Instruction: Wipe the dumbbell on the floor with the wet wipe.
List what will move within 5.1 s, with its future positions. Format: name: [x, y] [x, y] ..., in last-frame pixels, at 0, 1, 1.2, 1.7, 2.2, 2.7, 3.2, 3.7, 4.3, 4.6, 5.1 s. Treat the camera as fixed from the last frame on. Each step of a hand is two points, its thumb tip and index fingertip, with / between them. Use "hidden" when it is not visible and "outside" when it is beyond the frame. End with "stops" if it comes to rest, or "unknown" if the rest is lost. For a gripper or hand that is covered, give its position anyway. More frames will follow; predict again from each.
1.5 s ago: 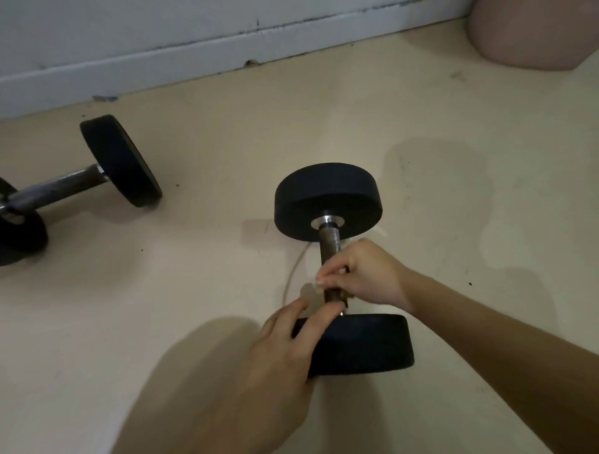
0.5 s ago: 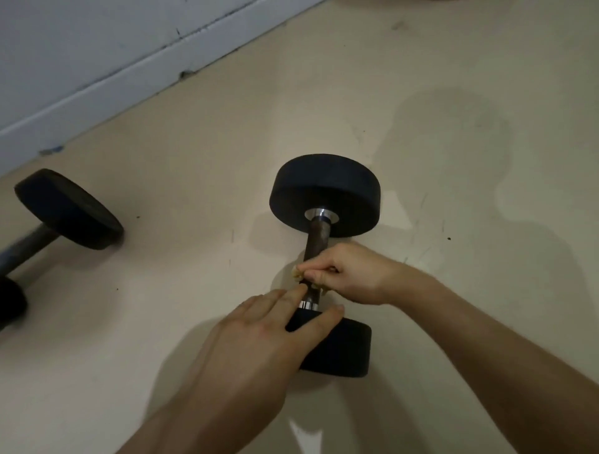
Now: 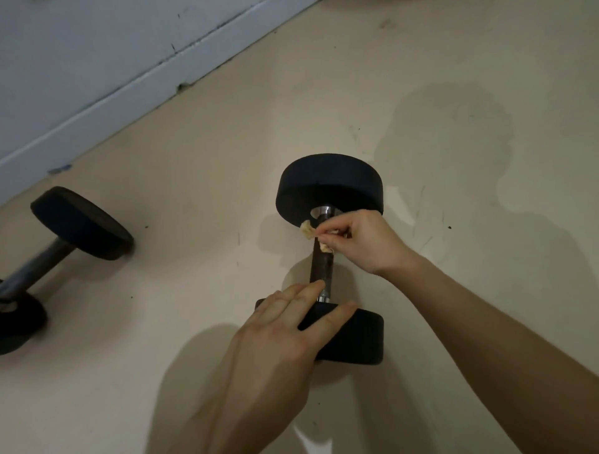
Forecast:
black dumbbell with metal handle: [323, 259] [347, 261] [358, 266] [382, 270] [424, 273] [479, 272] [527, 279] [550, 273] [582, 276] outside [580, 284]
crumpled yellowish wet wipe: [315, 235] [332, 280] [346, 233] [362, 287] [389, 229] [430, 304] [461, 238] [494, 307] [525, 243] [537, 269] [551, 287]
left hand: [312, 368]/[346, 302] [353, 363]/[361, 322] [370, 367]/[379, 325] [385, 368]/[398, 326] [426, 381]/[436, 320] [481, 380]/[494, 321] [544, 396]/[553, 331] [598, 401]/outside outside outside [552, 279]/[547, 272]
right hand: [318, 234]/[312, 231] [337, 270]/[329, 271] [353, 230]/[347, 234] [365, 278]/[356, 277] [396, 222]/[387, 219] [437, 297]/[424, 292] [470, 231]/[459, 233] [505, 294]/[493, 290] [536, 241]/[534, 243] [548, 267]/[553, 267] outside

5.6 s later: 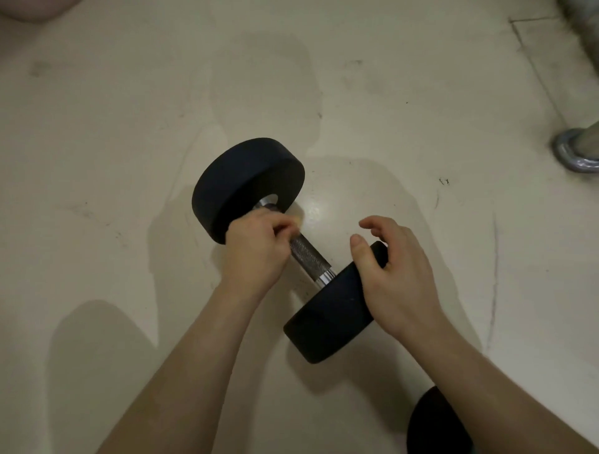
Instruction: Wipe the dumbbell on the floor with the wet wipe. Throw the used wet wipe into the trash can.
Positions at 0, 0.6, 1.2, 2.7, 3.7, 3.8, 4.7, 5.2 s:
black dumbbell with metal handle: [298, 245] [316, 233] [347, 205] [396, 175] [381, 181] [374, 181] hidden hidden
crumpled yellowish wet wipe: [293, 223] [330, 234] [360, 212] hidden [335, 208] [301, 181] hidden hidden
left hand: [296, 225]/[297, 217] [324, 236]/[326, 230] [357, 224]/[364, 205] [399, 187]/[398, 182] [324, 202]/[334, 199] [284, 184]/[293, 169] unknown
right hand: [355, 236]/[356, 220] [405, 206]/[401, 217] [409, 187]/[418, 181] [432, 186]/[453, 169] [448, 175]/[456, 171] [438, 166]/[446, 153] unknown

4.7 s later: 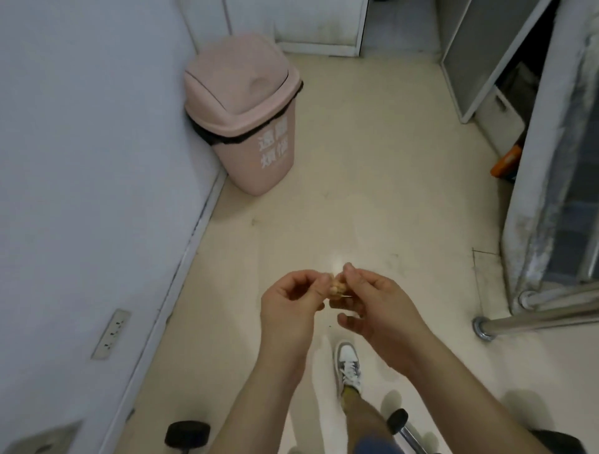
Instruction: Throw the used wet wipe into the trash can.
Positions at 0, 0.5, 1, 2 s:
crumpled yellowish wet wipe: [338, 286] [353, 85] [297, 41] hidden
pink trash can swing lid: [239, 75] [239, 75] [239, 75] [225, 54]
left hand: [329, 279]/[329, 282] [328, 103]/[343, 90] [243, 93]/[248, 91] [238, 74]/[225, 63]
right hand: [340, 270]/[329, 287] [356, 82]/[354, 82] [302, 45]/[299, 38] [262, 57]/[248, 47]

